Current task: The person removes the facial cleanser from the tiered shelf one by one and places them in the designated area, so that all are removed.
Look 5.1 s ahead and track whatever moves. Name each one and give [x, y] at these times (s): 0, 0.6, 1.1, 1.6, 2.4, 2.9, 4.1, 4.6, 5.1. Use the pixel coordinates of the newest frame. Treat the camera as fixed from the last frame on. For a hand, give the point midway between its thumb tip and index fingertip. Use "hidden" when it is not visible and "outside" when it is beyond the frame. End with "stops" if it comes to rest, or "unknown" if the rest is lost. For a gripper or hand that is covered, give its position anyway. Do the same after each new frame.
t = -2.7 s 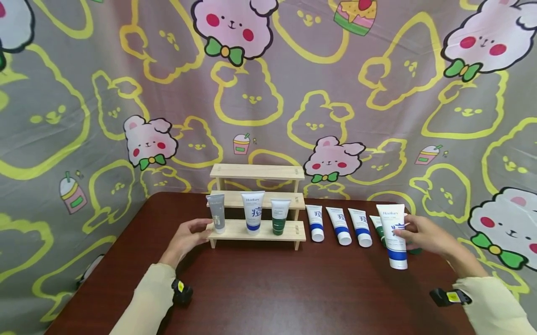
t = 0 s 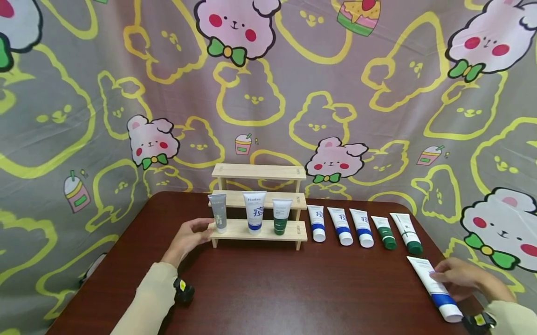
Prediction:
white and green cleanser tube: [281, 216] [281, 216] [281, 216] [281, 216] [281, 217] [281, 217] [312, 218] [331, 224] [355, 232]

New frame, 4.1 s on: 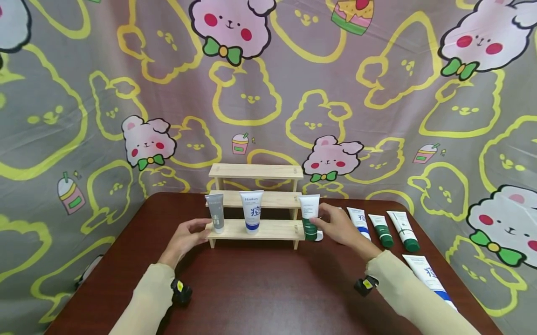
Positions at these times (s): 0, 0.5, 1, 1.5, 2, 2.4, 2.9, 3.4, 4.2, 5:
white and green cleanser tube: [310, 217] [328, 222] [352, 230] [376, 244] [392, 262] [394, 268] [396, 274] [397, 279] stops
right hand: [311, 217] [331, 226] [354, 230] [378, 243] [393, 256] [395, 262] [396, 267] [399, 273] [387, 251] [315, 228]

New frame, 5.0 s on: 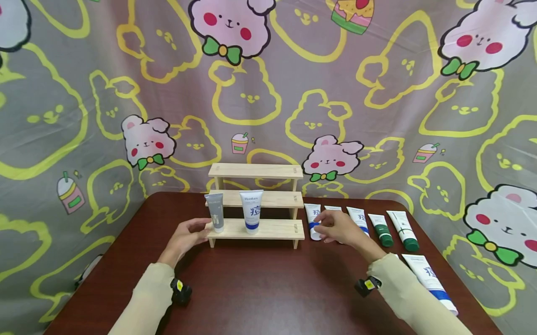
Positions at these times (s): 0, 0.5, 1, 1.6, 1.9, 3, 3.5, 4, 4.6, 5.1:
white and blue cleanser tube: [252, 211] [252, 211] [252, 211] [251, 211] [252, 212] [258, 213] [273, 211] [290, 214] [314, 220] [330, 227]
right hand: [315, 227] [287, 223] [268, 218] [254, 216] [252, 215] [258, 216] [272, 215] [290, 215] [315, 220] [332, 227]

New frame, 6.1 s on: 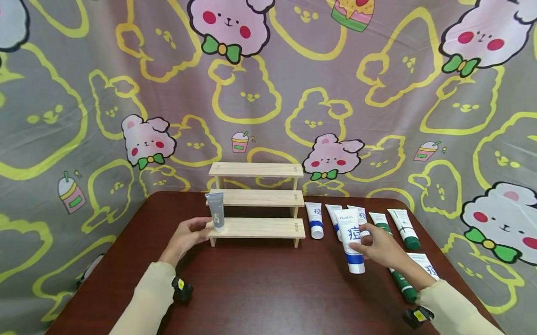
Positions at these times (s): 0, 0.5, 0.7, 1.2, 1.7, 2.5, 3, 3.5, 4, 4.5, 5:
white and blue cleanser tube: [352, 241] [364, 257] [369, 263] [371, 274] [373, 276] [373, 277] [378, 274] stops
right hand: [354, 241] [366, 254] [370, 260] [372, 270] [373, 271] [374, 269] [355, 239] [317, 223] [292, 216] [258, 216] [232, 211]

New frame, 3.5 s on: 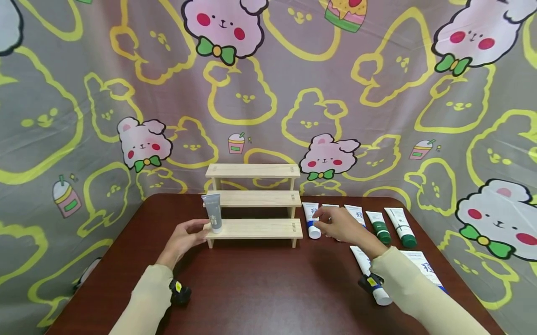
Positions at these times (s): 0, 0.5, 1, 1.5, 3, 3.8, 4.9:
slim gray cleanser tube: [214, 213] [214, 213] [214, 213] [214, 213] [220, 213] [266, 217] [325, 252]
right hand: [314, 223] [289, 216] [255, 216] [229, 212] [220, 214] [267, 215] [325, 249]

